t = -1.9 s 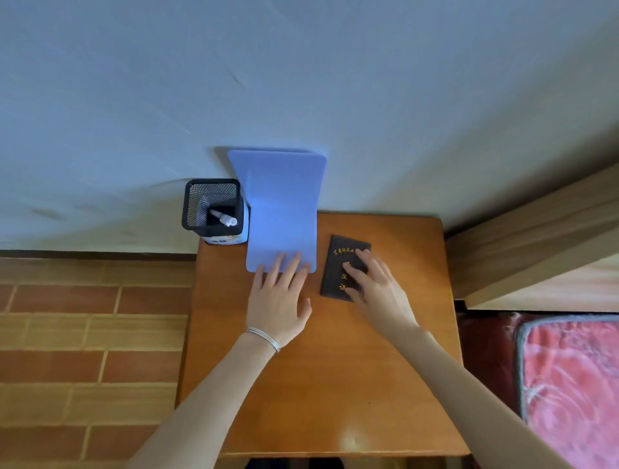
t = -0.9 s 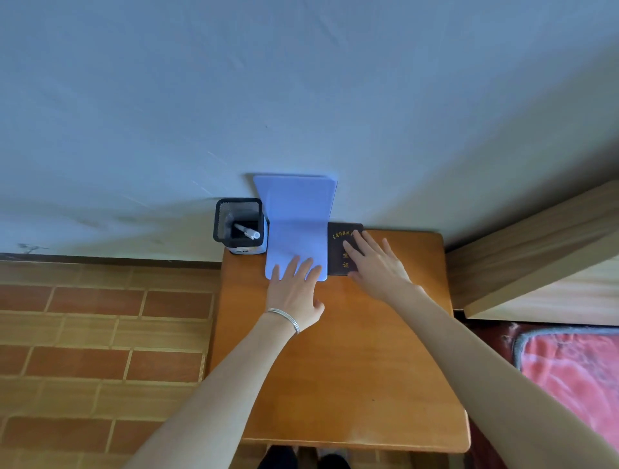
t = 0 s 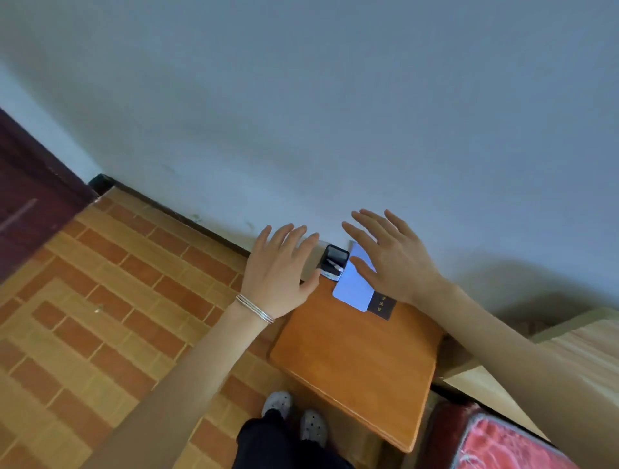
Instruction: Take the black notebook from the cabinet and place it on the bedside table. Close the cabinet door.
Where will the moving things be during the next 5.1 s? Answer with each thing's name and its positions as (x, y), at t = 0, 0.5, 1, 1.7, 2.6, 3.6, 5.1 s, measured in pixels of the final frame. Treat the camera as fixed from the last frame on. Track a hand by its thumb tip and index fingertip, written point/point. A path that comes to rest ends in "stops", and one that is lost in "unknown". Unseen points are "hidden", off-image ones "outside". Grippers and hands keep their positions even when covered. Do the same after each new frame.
left hand: (316, 268)/(309, 239) (81, 336)/(60, 310) outside unknown
right hand: (354, 255)/(350, 227) (126, 295)/(99, 268) outside unknown

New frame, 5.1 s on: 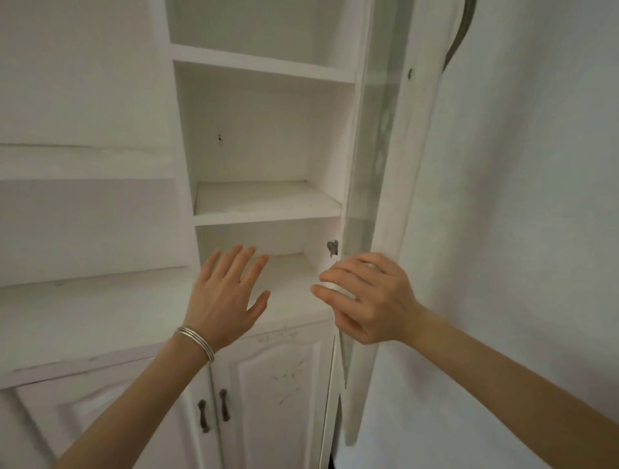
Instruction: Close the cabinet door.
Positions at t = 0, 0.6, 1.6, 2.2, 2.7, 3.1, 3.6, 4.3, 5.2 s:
white glass cabinet door with cartoon figure stickers: (390, 155) (218, 115) (179, 130) (204, 135) (232, 136) (244, 139) (244, 139) hidden hidden
left hand: (267, 291)/(259, 263) (120, 227)/(119, 203) (132, 198)/(130, 165) (133, 196)/(128, 164) (134, 198)/(130, 165) (97, 230)/(99, 192) outside unknown
right hand: (333, 293)/(316, 281) (179, 251)/(186, 249) (167, 224)/(174, 225) (166, 222)/(172, 219) (169, 219)/(180, 217) (153, 229)/(156, 226) outside outside unknown

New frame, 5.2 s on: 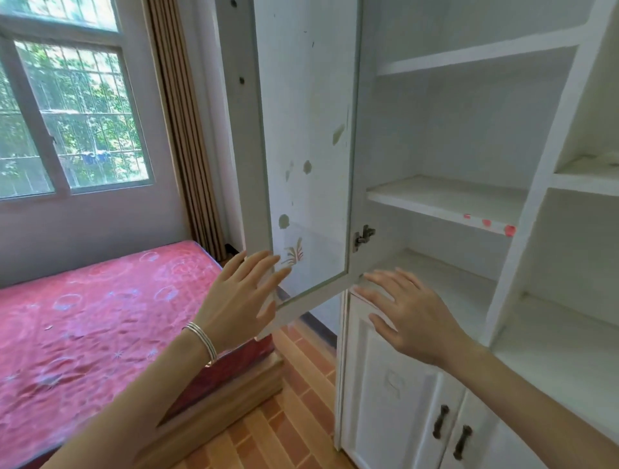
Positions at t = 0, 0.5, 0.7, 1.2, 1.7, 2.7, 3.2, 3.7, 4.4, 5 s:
white glass cabinet door with butterfly sticker: (303, 145) (303, 145) (298, 149) (299, 161) (332, 151) (427, 131) (433, 131) (431, 135) (435, 139) (435, 139)
left hand: (275, 301)/(283, 271) (237, 236)/(245, 211) (237, 220)/(249, 199) (238, 236)/(254, 210) (302, 232)/(312, 190) (534, 198)/(549, 178) (550, 188)/(574, 167) (552, 186)/(564, 168) (534, 219)/(556, 196) (449, 339)/(474, 314)
right hand: (373, 312)/(361, 288) (343, 273)/(338, 253) (337, 257)/(333, 236) (327, 266)/(330, 247) (385, 294)/(391, 273) outside outside outside outside outside

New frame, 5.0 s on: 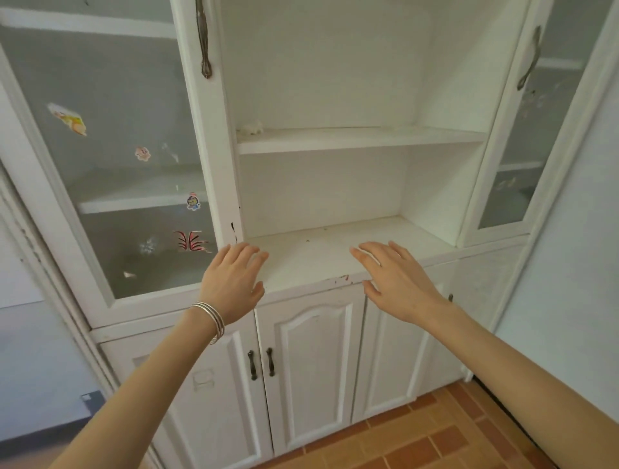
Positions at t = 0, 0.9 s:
left hand: (254, 290)/(258, 261) (217, 195)/(218, 155)
right hand: (369, 280)/(357, 249) (276, 182)/(265, 156)

